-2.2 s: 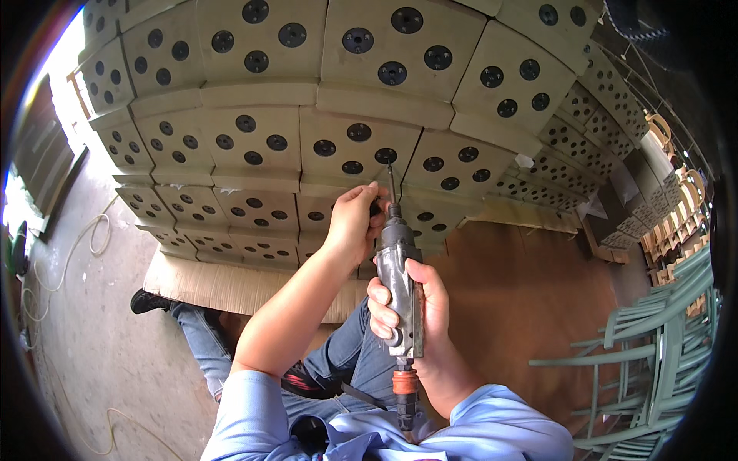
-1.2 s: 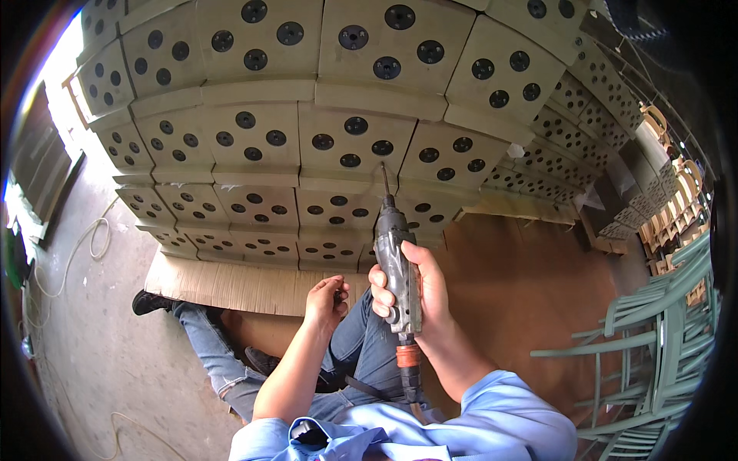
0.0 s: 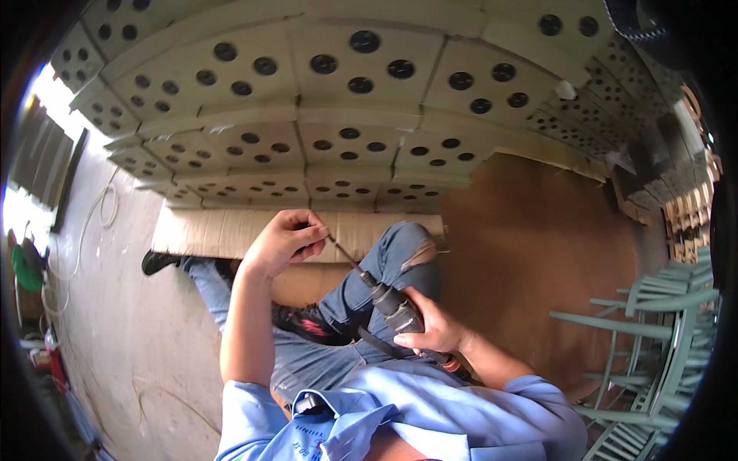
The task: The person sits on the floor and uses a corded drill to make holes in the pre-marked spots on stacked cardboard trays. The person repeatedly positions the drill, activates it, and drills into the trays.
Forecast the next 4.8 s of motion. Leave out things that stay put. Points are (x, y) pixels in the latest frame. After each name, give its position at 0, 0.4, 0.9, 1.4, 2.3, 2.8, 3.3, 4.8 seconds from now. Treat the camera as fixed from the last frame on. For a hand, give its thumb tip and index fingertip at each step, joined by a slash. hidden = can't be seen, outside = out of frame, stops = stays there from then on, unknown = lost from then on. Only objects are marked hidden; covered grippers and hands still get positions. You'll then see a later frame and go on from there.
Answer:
grey pneumatic drill with orange collar: (399, 313) (440, 305) (443, 308) (498, 273) (501, 253) (501, 254) (497, 242) (492, 239)
left hand: (326, 228)/(321, 237) (397, 183)/(385, 195) (410, 201)/(393, 208) (476, 130)/(479, 145) (475, 124)/(481, 134) (468, 127)/(474, 139) (431, 154)/(438, 163) (467, 105)/(456, 105)
right hand: (396, 341)/(391, 307) (432, 337)/(432, 295) (436, 336)/(439, 296) (515, 259)/(478, 264) (520, 231)/(481, 228) (518, 230)/(481, 228) (510, 219)/(476, 217) (500, 208)/(479, 227)

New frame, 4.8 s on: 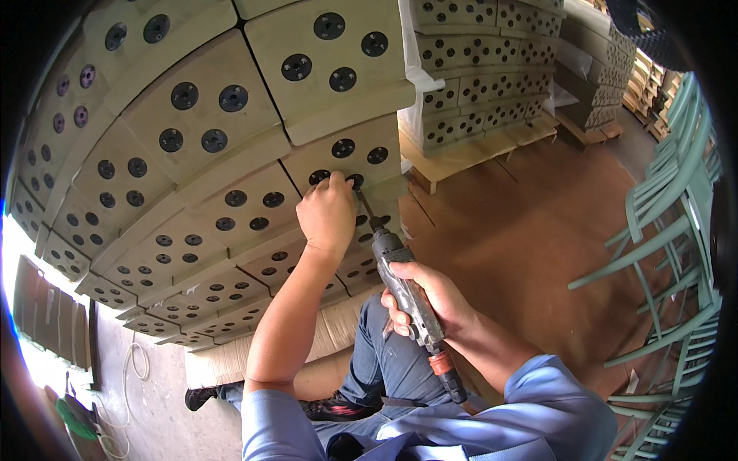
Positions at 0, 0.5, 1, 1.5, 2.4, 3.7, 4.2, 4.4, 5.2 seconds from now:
grey pneumatic drill with orange collar: (407, 290) (406, 287) (402, 332) (384, 385) (385, 390) (393, 312) (385, 309) (381, 310) (371, 295)
handful of small black screws: hidden hidden (328, 345) (311, 361) hidden hidden hidden hidden (322, 275)
left hand: (348, 185)/(338, 192) (338, 202)/(332, 214) (320, 334)/(325, 335) (298, 346)/(306, 340) (307, 366)/(310, 377) (328, 192)/(344, 200) (327, 190)/(341, 198) (317, 202)/(332, 210) (317, 253)/(326, 248)
right hand: (398, 263)/(392, 287) (399, 258)/(391, 282) (402, 346)/(394, 329) (385, 404)/(376, 381) (392, 410)/(381, 387) (400, 279)/(359, 299) (392, 273)/(361, 294) (379, 277)/(358, 297) (369, 257)/(341, 275)

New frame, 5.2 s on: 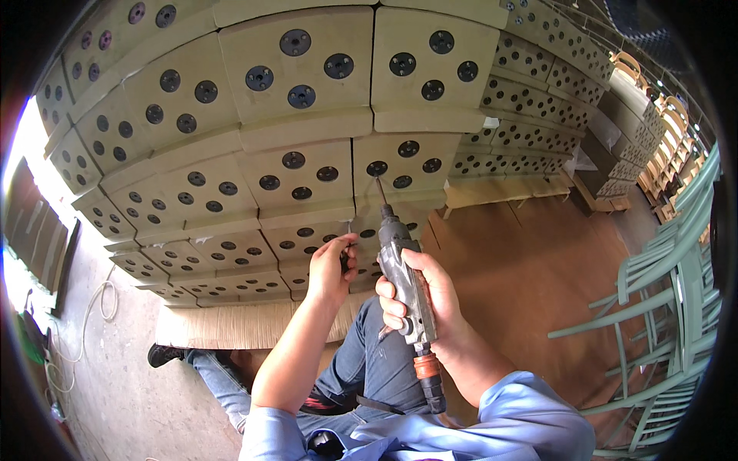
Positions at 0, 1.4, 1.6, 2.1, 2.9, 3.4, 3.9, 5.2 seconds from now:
grey pneumatic drill with orange collar: (405, 286) (380, 350) (380, 348) (384, 349) (401, 348) (454, 314) (453, 293) (446, 283)
handful of small black screws: (344, 262) (321, 291) (322, 291) (323, 295) (336, 283) (387, 214) (400, 191) (387, 238)
left hand: (345, 239)/(354, 237) (312, 273)/(324, 263) (314, 271)/(323, 265) (321, 270)/(324, 264) (333, 260)/(341, 260) (388, 186)/(398, 190) (400, 161)/(412, 168) (390, 215)/(401, 216)
right hand: (412, 251)/(381, 261) (372, 357)/(371, 347) (374, 356)/(373, 346) (378, 358)/(376, 345) (396, 357)/(388, 340) (471, 285)/(421, 295) (470, 256)/(421, 265) (455, 244)/(430, 259)

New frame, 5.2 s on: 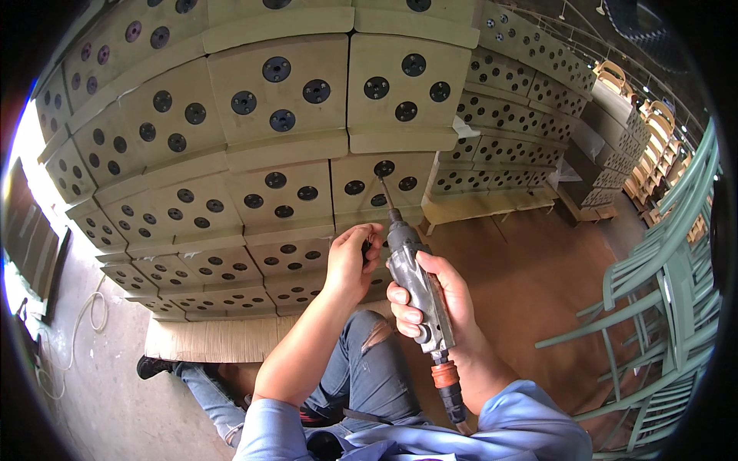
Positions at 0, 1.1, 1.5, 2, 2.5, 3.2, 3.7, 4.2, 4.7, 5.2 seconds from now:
grey pneumatic drill with orange collar: (419, 290) (412, 277) (419, 296) (399, 344) (417, 342) (448, 307) (447, 302) (444, 291) (440, 286) (440, 284)
handful of small black screws: (366, 249) (350, 263) (339, 261) (331, 263) (357, 259) (405, 218) (404, 232) (387, 253) (365, 280) (339, 306)
left hand: (368, 228)/(378, 228) (352, 244)/(359, 241) (336, 236)/(345, 238) (323, 233)/(334, 240) (359, 227)/(366, 235) (408, 191)/(418, 198) (406, 203)/(416, 213) (389, 234)/(396, 234) (364, 260)/(369, 261) (337, 288)/(342, 290)
right hand: (426, 252)/(402, 268) (420, 239)/(382, 251) (426, 274)/(400, 291) (397, 353)/(383, 331) (415, 348)/(400, 332) (457, 278)/(436, 294) (454, 273)/(430, 287) (449, 261)/(428, 276) (445, 255)/(427, 272) (444, 254)/(431, 273)

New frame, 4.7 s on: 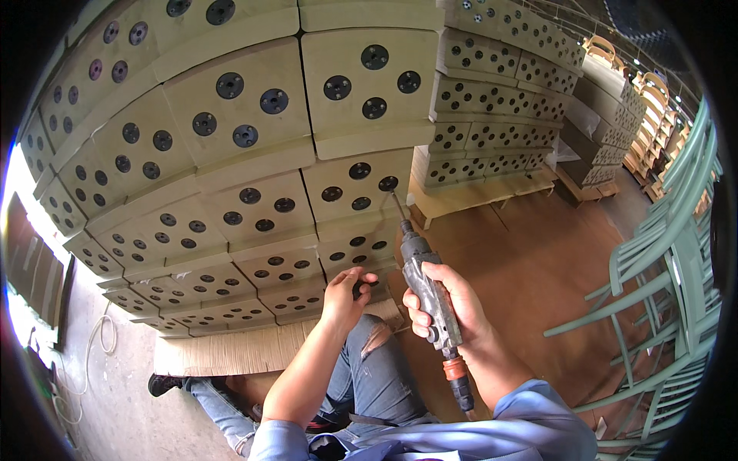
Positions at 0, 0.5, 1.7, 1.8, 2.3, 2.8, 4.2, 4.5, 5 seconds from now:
grey pneumatic drill with orange collar: (429, 295) (428, 294) (379, 384) (397, 374) (459, 329) (423, 354) (366, 387) stops
handful of small black screws: (357, 289) (335, 316) hidden hidden hidden hidden hidden hidden hidden
left hand: (355, 269)/(361, 269) (332, 299)/(337, 300) (293, 366)/(293, 366) (286, 367)/(286, 368) (274, 377)/(275, 377) (287, 372)/(286, 367) (294, 364)/(296, 369) (294, 363)/(296, 368) (294, 358)/(294, 367)
right hand: (431, 263)/(414, 281) (431, 262)/(418, 282) (377, 403)/(377, 379) (392, 387)/(396, 365) (448, 330)/(462, 323) (408, 358)/(418, 342) (365, 401)/(359, 391) stops

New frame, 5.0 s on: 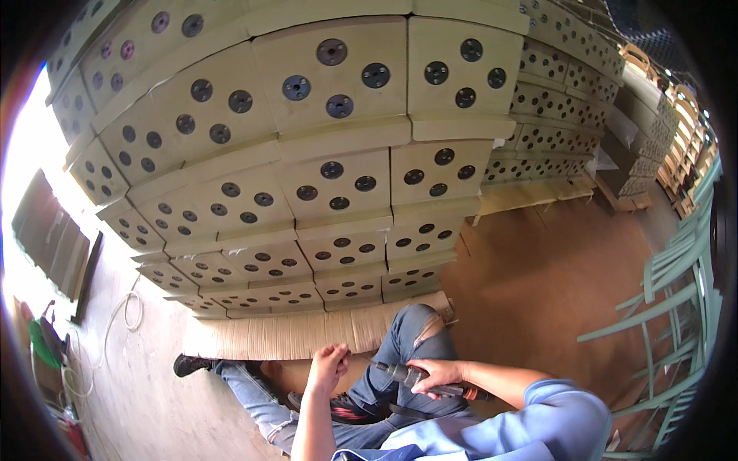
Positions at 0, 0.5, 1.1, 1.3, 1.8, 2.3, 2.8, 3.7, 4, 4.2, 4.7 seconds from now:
grey pneumatic drill with orange collar: (415, 378) (378, 333) (359, 333) (354, 333) (346, 324) (344, 317) (347, 312) (379, 359) (386, 360) stops
handful of small black screws: hidden hidden hidden hidden (313, 279) (319, 311) (322, 313) (303, 276) (307, 275) stops
left hand: (343, 344)/(343, 355) (334, 212)/(350, 216) (334, 212)/(348, 219) (334, 212)/(347, 219) (306, 260)/(312, 258) (310, 296)/(319, 292) (313, 301)/(324, 298) (287, 252)/(300, 259) (293, 248)/(305, 257) (296, 247)/(310, 256) (302, 249)/(315, 262)
right hand: (413, 391)/(404, 378) (385, 312)/(362, 332) (368, 310)/(340, 319) (362, 308)/(339, 322) (348, 297)/(330, 304) (343, 290)/(327, 300) (349, 285)/(327, 298) (373, 369)/(361, 347) (381, 371)/(368, 349) (380, 370)/(368, 347) (383, 369)/(376, 352)

